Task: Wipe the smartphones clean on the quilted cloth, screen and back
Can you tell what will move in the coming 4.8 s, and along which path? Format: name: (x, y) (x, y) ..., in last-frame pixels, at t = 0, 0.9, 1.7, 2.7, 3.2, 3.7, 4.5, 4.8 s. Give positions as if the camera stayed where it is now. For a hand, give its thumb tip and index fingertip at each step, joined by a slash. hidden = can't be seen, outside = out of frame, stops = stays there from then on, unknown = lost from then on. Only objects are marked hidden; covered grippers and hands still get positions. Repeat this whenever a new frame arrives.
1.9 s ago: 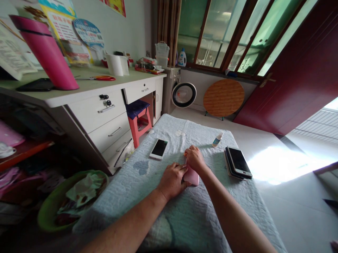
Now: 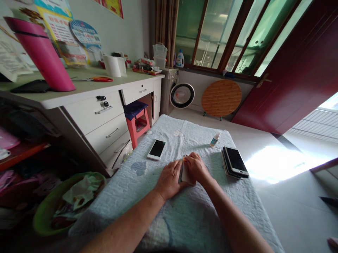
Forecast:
orange wiping cloth: (185, 160) (193, 157) (196, 183) (193, 183) (192, 183) (184, 175) (186, 164) (188, 176)
left hand: (192, 184)/(185, 162) (189, 185)/(189, 172) (189, 184)/(188, 171) (183, 174)/(189, 170) (181, 173)/(188, 170) (183, 176)/(188, 172) (189, 181)/(186, 161) (190, 180)/(187, 165)
right hand: (186, 160)/(183, 163) (194, 155)/(194, 159) (198, 181)/(197, 187) (183, 180)/(181, 182) (194, 184)/(192, 186) (185, 176)/(185, 180) (187, 167)/(184, 169) (189, 181)/(184, 182)

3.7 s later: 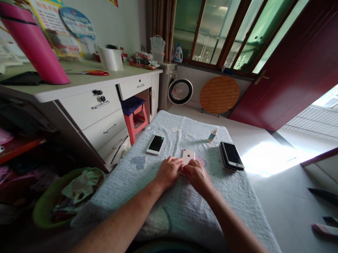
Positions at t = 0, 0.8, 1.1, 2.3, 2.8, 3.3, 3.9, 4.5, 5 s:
orange wiping cloth: (183, 168) (184, 158) (186, 169) (186, 151) (184, 150) (184, 150) (189, 151) (194, 153) (195, 170)
left hand: (181, 169)/(187, 166) (188, 174)/(184, 155) (188, 173)/(185, 159) (187, 176)/(187, 163) stops
right hand: (184, 169)/(183, 173) (185, 161)/(182, 163) (188, 174)/(182, 175) (186, 153)/(184, 155) (186, 153)/(184, 155) (185, 153)/(183, 155) (185, 149)/(183, 151) (196, 152)/(194, 156) (197, 169)/(195, 176)

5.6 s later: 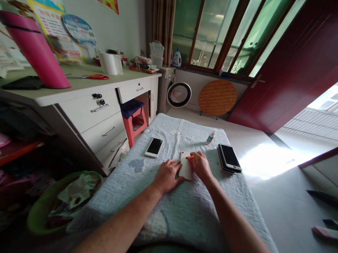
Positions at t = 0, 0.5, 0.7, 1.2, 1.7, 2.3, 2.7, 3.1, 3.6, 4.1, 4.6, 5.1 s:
orange wiping cloth: (190, 157) (188, 177) (190, 183) (179, 177) (193, 180) (194, 164) (192, 152) hidden hidden hidden (184, 154) (190, 155)
left hand: (187, 179)/(185, 166) (185, 177)/(184, 166) (180, 175)/(184, 166) (178, 170)/(184, 167) (176, 172)/(184, 166) (184, 180)/(185, 167) (184, 179)/(185, 167) (184, 179)/(184, 166) (184, 177)/(179, 155) (185, 178)/(182, 161) (185, 180)/(184, 164) (183, 179)/(185, 166)
right hand: (192, 158)/(189, 157) (189, 179)/(185, 181) (192, 184)/(188, 186) (182, 177)/(179, 179) (197, 181)/(192, 183) (195, 165)/(192, 167) (194, 153)/(191, 155) (182, 151)/(180, 153) (180, 168)/(177, 170) (182, 170)/(177, 171) (185, 153)/(182, 155) (191, 155)/(189, 159)

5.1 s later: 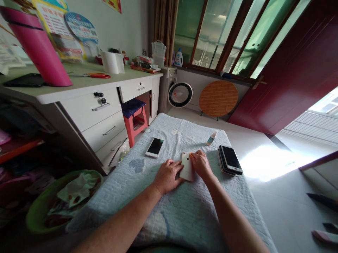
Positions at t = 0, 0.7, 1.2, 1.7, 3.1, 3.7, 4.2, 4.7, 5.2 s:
rose gold smartphone: (187, 167) (187, 165) (185, 168) (188, 166) (188, 167) (188, 167) (188, 166) (188, 164) (195, 157)
orange wiping cloth: (191, 155) (187, 175) (187, 179) (187, 183) (211, 170) (216, 176) stops
left hand: (184, 180)/(186, 167) (188, 179)/(183, 161) (184, 179)/(182, 158) (183, 184)/(185, 165) (185, 181)/(182, 166) (187, 182)/(182, 167) (187, 181)/(183, 167) (189, 179)/(186, 170) (191, 175)/(195, 166)
right hand: (192, 156)/(190, 160) (190, 175)/(184, 177) (183, 164)/(179, 165) (190, 184)/(184, 188) (211, 172)/(208, 170) (195, 170)/(192, 165) (193, 168)/(193, 162) (192, 164)/(192, 161) (197, 164)/(198, 157)

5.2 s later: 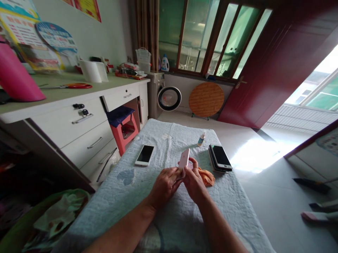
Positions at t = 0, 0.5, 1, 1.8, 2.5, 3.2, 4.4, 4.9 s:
rose gold smartphone: (184, 161) (218, 152) (221, 153) stops
white smartphone: (145, 155) (145, 155) (145, 155) (145, 155) (145, 155) (146, 155) (180, 171) (181, 174)
orange wiping cloth: (206, 177) (206, 177) (206, 177) (206, 177) (206, 177) (200, 173) (193, 169) (188, 164)
left hand: (182, 179)/(185, 170) (176, 178)/(183, 171) (175, 178)/(183, 172) (175, 177)/(181, 172) (169, 170)/(173, 164) (148, 162)/(142, 153) (182, 184)/(175, 165) (183, 191)/(176, 175)
right hand: (187, 167)/(188, 159) (213, 159)/(220, 152) (219, 157)/(226, 151) (217, 156)/(224, 151) (208, 158)/(208, 152) (202, 178)/(198, 170) (191, 169)/(188, 169) (189, 167)/(184, 165)

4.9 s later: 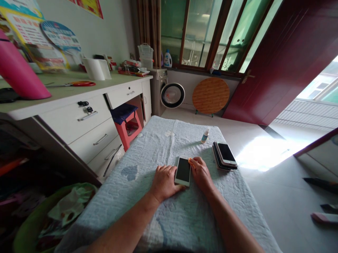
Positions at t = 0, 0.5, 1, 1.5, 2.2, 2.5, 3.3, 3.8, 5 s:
orange wiping cloth: (191, 161) (184, 171) (189, 163) (189, 161) (189, 158) (182, 156) (179, 168) (183, 157) (182, 172)
left hand: (186, 188)/(178, 172) (187, 186)/(180, 168) (188, 187)/(180, 166) (188, 185)/(184, 166) (183, 186)/(182, 167) (183, 186)/(182, 167) (185, 184)/(179, 161) (184, 183)/(182, 168) (185, 185)/(182, 165)
right hand: (192, 164)/(187, 162) (185, 173)/(181, 176) (189, 164)/(186, 166) (182, 160)/(179, 161) (190, 160)/(187, 160) (183, 159)/(180, 160) (183, 169)/(177, 172) (185, 159)/(181, 159) (184, 170)/(179, 174)

